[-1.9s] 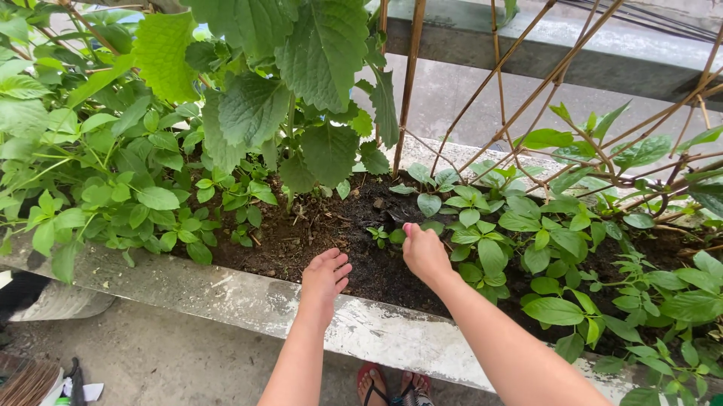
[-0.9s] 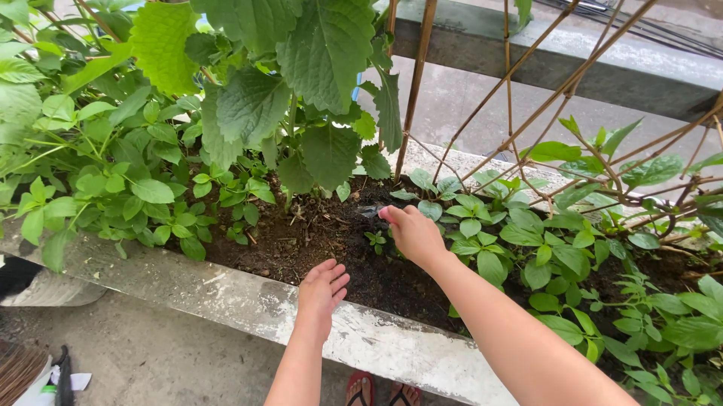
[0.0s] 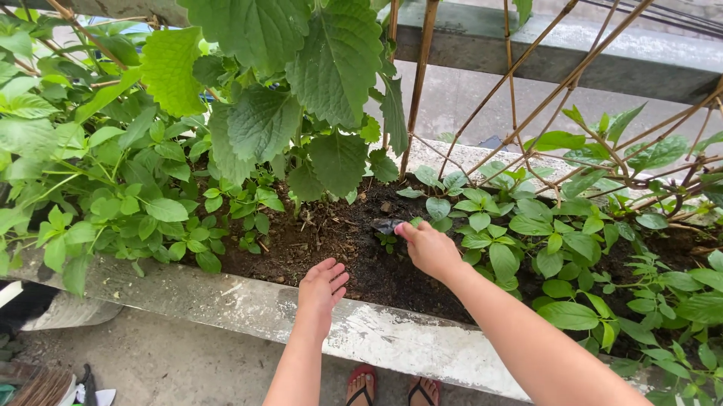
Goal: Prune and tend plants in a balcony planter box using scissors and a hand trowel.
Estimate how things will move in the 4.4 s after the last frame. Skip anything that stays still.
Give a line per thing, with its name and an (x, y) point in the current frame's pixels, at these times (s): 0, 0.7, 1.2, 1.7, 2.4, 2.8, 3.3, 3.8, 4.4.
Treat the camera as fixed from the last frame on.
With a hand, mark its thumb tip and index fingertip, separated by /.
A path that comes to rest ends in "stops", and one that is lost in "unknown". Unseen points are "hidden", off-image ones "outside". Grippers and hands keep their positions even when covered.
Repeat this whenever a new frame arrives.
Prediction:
hand trowel with pink handle: (396, 228) (386, 240) (409, 244) (409, 259) (429, 226) (449, 251) (462, 229) (444, 243) (427, 217)
left hand: (330, 271)/(333, 260) (339, 270)/(343, 258) (342, 269)/(348, 259) (336, 261)/(341, 251) (342, 251)/(347, 241) (343, 247)/(351, 237) (346, 248)/(353, 240) (363, 247)/(368, 238) (356, 250)/(361, 240)
right hand: (409, 244)/(398, 228) (401, 260)/(389, 241) (406, 257)/(415, 246) (403, 277)/(420, 256) (432, 247)/(440, 226) (451, 261)/(453, 250) (464, 240)/(464, 233) (445, 262)/(446, 243) (437, 232)/(429, 217)

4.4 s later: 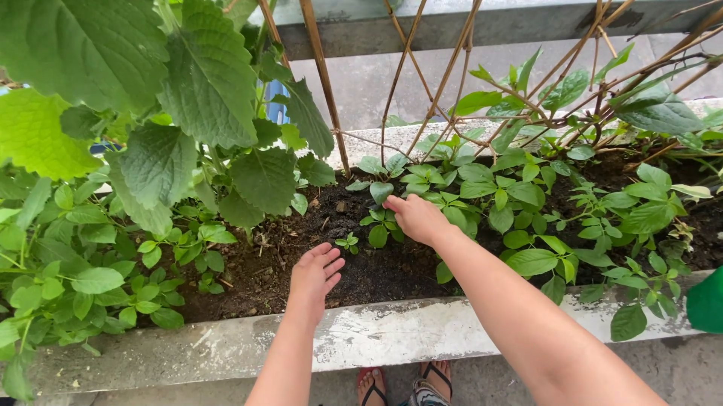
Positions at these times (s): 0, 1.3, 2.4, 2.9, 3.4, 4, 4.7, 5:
hand trowel with pink handle: (386, 203) (392, 259) (390, 299) (386, 272) (439, 240) (571, 247) outside outside
left hand: (326, 255)/(329, 245) (332, 260)/(334, 249) (330, 252)/(334, 239) (327, 253)/(331, 240) (351, 238)/(357, 226) (472, 230)/(468, 220) (713, 258)/(695, 241) outside
right hand: (399, 214)/(388, 203) (403, 278)/(402, 258) (414, 326)/(413, 305) (404, 300)/(408, 281) (451, 271)/(458, 269) (594, 282)/(581, 283) outside outside

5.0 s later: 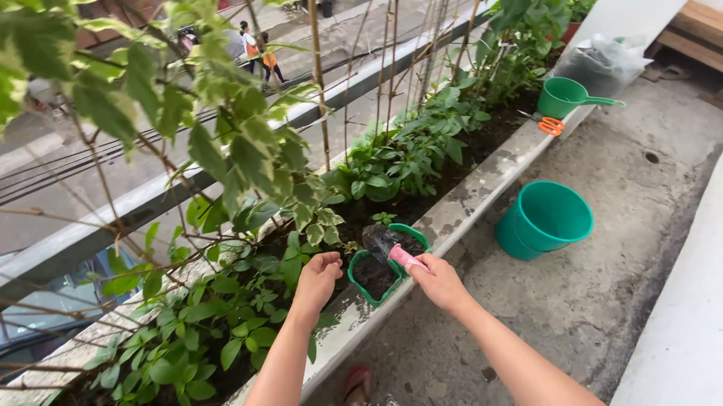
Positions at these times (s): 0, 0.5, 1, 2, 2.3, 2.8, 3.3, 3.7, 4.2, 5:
hand trowel with pink handle: (394, 251) (455, 212) (505, 180) (642, 106) (672, 75) (668, 60) (626, 72) (605, 81) (579, 97) (557, 120)
left hand: (335, 264)/(337, 255) (389, 219)/(389, 214) (428, 198)/(427, 194) (545, 139)/(537, 134) (574, 108)/(565, 105) (573, 93)/(565, 90) (551, 99)/(540, 98) (548, 118)/(536, 117) (546, 131)/(534, 132) (548, 133)/(537, 134)
right hand: (410, 266)/(413, 268) (461, 234)/(462, 239) (500, 207)/(498, 214) (629, 139)/(618, 149) (658, 111)/(644, 116) (652, 94)/(639, 99) (611, 101)/(605, 98) (594, 110)/(586, 106) (576, 123)/(565, 120) (558, 147)/(551, 140)

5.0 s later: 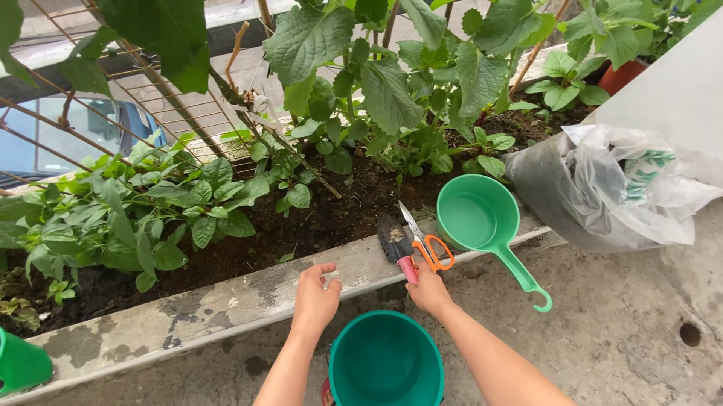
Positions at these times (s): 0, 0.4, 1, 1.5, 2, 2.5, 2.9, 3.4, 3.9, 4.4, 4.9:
hand trowel with pink handle: (402, 256) (396, 257) (383, 250) stops
orange-handled scissors: (424, 242) (424, 242) (424, 242) (411, 241) (380, 249) (293, 300) (215, 329) (250, 274) (126, 273) (124, 257) (139, 231)
left hand: (335, 281)/(332, 266) (331, 281)/(329, 268) (328, 278)/(326, 264) (321, 284)/(319, 268) (294, 293)/(294, 273) (260, 285)/(260, 299) (267, 274)/(279, 266) (209, 303)/(221, 273) (105, 317)/(88, 296) (72, 307)/(58, 285) (79, 301)/(71, 288)
right hand: (409, 285)/(418, 265) (408, 270)/(412, 266) (426, 266)/(423, 241) (422, 265)/(432, 244) (389, 260)/(384, 258) (310, 299)/(313, 298) (251, 332)/(240, 288) (262, 264)/(258, 262) (183, 254)/(189, 244) (172, 245)/(185, 234) (181, 235)/(194, 222)

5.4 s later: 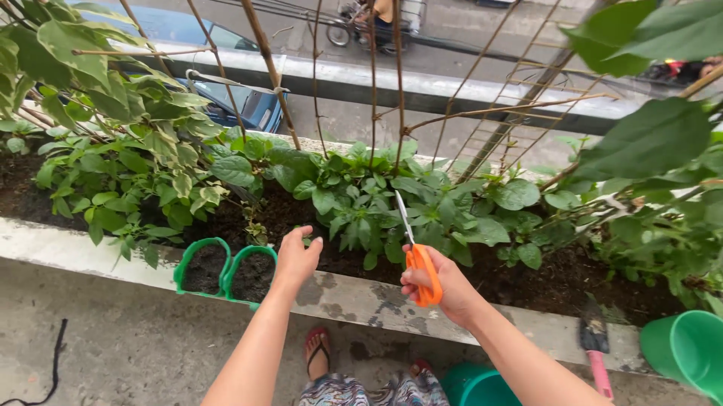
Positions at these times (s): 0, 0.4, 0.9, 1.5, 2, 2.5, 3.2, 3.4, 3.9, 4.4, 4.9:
orange-handled scissors: (417, 257) (310, 241) (316, 231) (285, 225) (273, 233) (261, 195) (258, 180) (261, 180) (269, 188) (291, 226) (284, 243)
crinkled round green leaf: hidden hidden hidden hidden hidden hidden hidden hidden (250, 191) (266, 222) (258, 247)
left hand: (318, 239)/(307, 227) (277, 209)/(272, 199) (239, 168)/(238, 154) (235, 190)/(244, 172) (258, 182)/(258, 170) (241, 194)/(246, 191) (236, 188)/(243, 183) (237, 187)/(237, 187) (239, 191)/(245, 190) (253, 223)/(233, 205) (244, 249)/(248, 242)
right hand: (407, 272)/(403, 250) (299, 254)/(304, 240) (302, 237)/(311, 229) (272, 233)/(283, 221) (258, 220)/(260, 213) (241, 191)/(257, 198) (245, 178)/(261, 189) (245, 179)/(261, 189) (251, 188)/(264, 197) (280, 231)/(283, 232) (273, 252)/(282, 239)

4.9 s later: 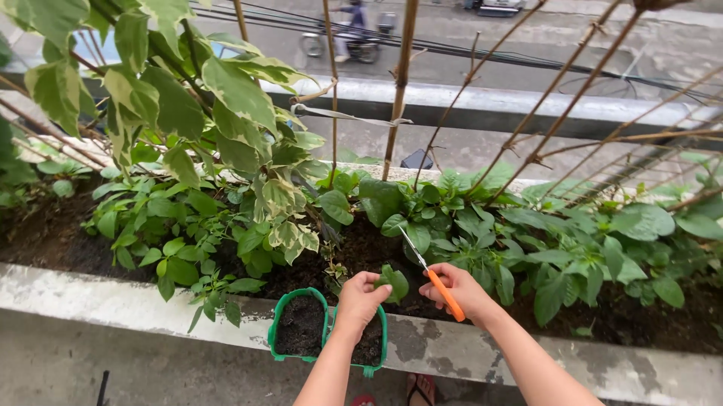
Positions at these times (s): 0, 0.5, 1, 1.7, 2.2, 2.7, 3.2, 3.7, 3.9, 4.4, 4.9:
orange-handled scissors: (435, 280) (461, 333) (459, 355) (441, 365) (483, 367) (516, 353) (537, 330) (539, 336) (532, 332) (526, 327) (528, 346)
crinkled round green leaf: (392, 283) (408, 322) (415, 333) stops
small green leaf: hidden hidden hidden hidden hidden hidden hidden (499, 292) (502, 293) (498, 295) (484, 316)
left hand: (392, 289)/(388, 279) (401, 325)/(389, 305) (403, 346)/(398, 325) (396, 307)/(385, 317) (391, 316)/(388, 298) (457, 333)/(461, 321) (501, 318)/(492, 298) (514, 336)/(502, 304) (515, 340)/(516, 316) (502, 341)/(507, 314) (480, 329)/(470, 320)
right hand: (429, 292)/(426, 274) (452, 344)/(457, 323) (452, 369)/(458, 347) (434, 379)/(440, 356) (470, 362)/(474, 363) (506, 342)/(505, 346) (528, 330)/(534, 323) (527, 322)/(527, 340) (518, 315)/(521, 337) (509, 309)/(519, 336) (517, 328)/(516, 344)

